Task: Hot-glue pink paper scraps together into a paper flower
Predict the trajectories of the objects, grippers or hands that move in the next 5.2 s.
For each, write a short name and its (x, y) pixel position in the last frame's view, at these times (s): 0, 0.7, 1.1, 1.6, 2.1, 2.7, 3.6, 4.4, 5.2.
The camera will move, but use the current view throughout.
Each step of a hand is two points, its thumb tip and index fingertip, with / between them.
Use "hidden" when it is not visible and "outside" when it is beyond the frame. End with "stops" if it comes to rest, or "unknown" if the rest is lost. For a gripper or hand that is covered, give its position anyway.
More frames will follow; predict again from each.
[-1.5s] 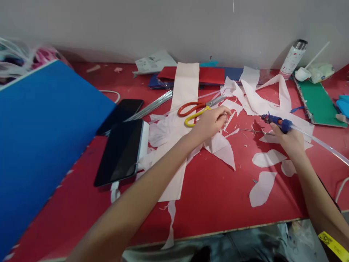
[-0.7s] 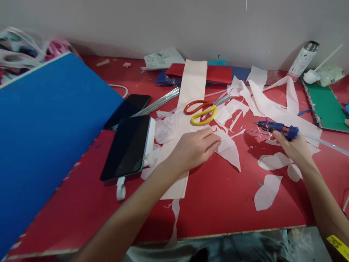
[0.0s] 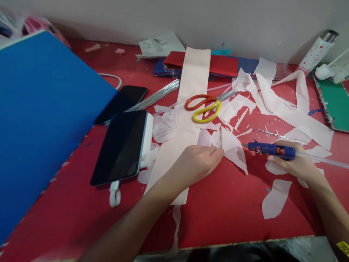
blue hot glue gun: (274, 150) (266, 155) (266, 155) (266, 155) (266, 155) (264, 157) (259, 162) stops
left hand: (219, 155)/(218, 157) (218, 153)/(219, 154) (219, 152)/(218, 154) (217, 153)/(217, 154) (220, 160)/(217, 163) (223, 163)/(220, 167) (216, 158)/(214, 162) (216, 158)/(212, 165) (216, 158)/(212, 165)
right hand: (265, 157)/(277, 159) (260, 161)/(272, 163) (259, 162)/(271, 162) (259, 162)/(271, 162) (259, 162)/(270, 163) (258, 170)/(267, 166) (251, 173)/(263, 169) (250, 171)/(263, 168) (251, 174)/(265, 168)

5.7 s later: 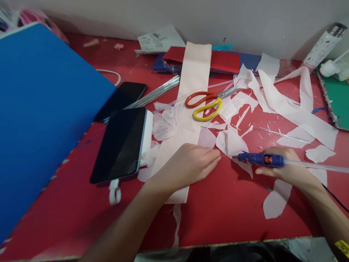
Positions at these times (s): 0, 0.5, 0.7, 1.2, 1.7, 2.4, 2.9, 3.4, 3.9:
blue hot glue gun: (263, 159) (265, 159) (266, 159) (268, 157) (270, 156) (273, 156) (275, 155) (276, 154) (279, 153)
right hand: (254, 171)/(269, 167) (256, 170)/(273, 167) (257, 169)/(272, 167) (259, 168)/(272, 166) (261, 166)/(273, 165) (265, 165)/(273, 164) (266, 163)/(278, 164) (267, 164)/(277, 161) (271, 162)/(276, 159)

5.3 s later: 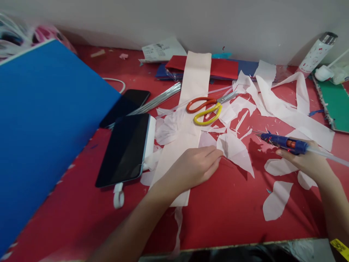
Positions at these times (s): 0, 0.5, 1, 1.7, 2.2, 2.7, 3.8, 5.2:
blue hot glue gun: (285, 143) (281, 143) (280, 145) (279, 145) (279, 145) (279, 145) (273, 160) (269, 161)
left hand: (218, 158)/(221, 159) (225, 158)/(231, 156) (227, 160)/(230, 159) (228, 160)/(230, 159) (228, 160)/(234, 157) (226, 162)/(235, 156) (224, 152)/(227, 153) (225, 155)/(227, 156)
right hand: (276, 150)/(281, 151) (273, 150)/(275, 149) (272, 151)/(276, 150) (272, 152)/(276, 152) (271, 151)/(277, 153) (271, 152)/(276, 150) (265, 171)/(270, 169) (261, 172)/(270, 169)

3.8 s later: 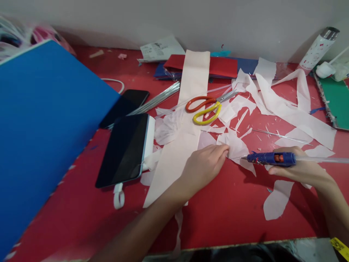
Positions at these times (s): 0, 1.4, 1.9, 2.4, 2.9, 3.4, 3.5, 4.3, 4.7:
blue hot glue gun: (274, 159) (270, 160) (269, 160) (269, 160) (269, 161) (268, 160) (268, 160) (277, 157) (285, 147)
right hand: (266, 170)/(271, 168) (261, 171)/(270, 168) (260, 171)/(268, 167) (261, 171)/(269, 168) (260, 170)/(265, 167) (259, 171)/(268, 167) (259, 171)/(268, 167) (267, 168)/(277, 166) (275, 155)/(285, 156)

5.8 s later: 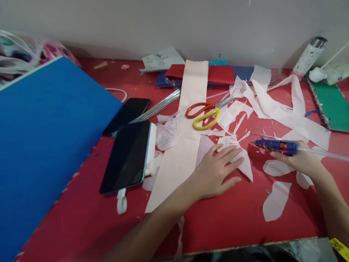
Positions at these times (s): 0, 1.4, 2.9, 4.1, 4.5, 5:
left hand: (239, 178)/(244, 162) (242, 189)/(247, 161) (249, 201)/(252, 167) (237, 179)/(235, 164) (236, 176)/(235, 165) (236, 165)/(236, 166)

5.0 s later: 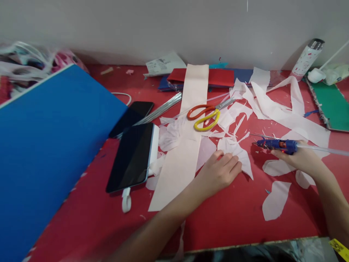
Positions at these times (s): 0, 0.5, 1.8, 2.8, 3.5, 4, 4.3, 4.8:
left hand: (236, 166)/(236, 167) (238, 166)/(239, 168) (241, 162)/(242, 165) (243, 176)/(244, 174) (240, 172)/(242, 167) (244, 171)/(244, 162) (247, 175)/(247, 164) (249, 175)/(248, 163)

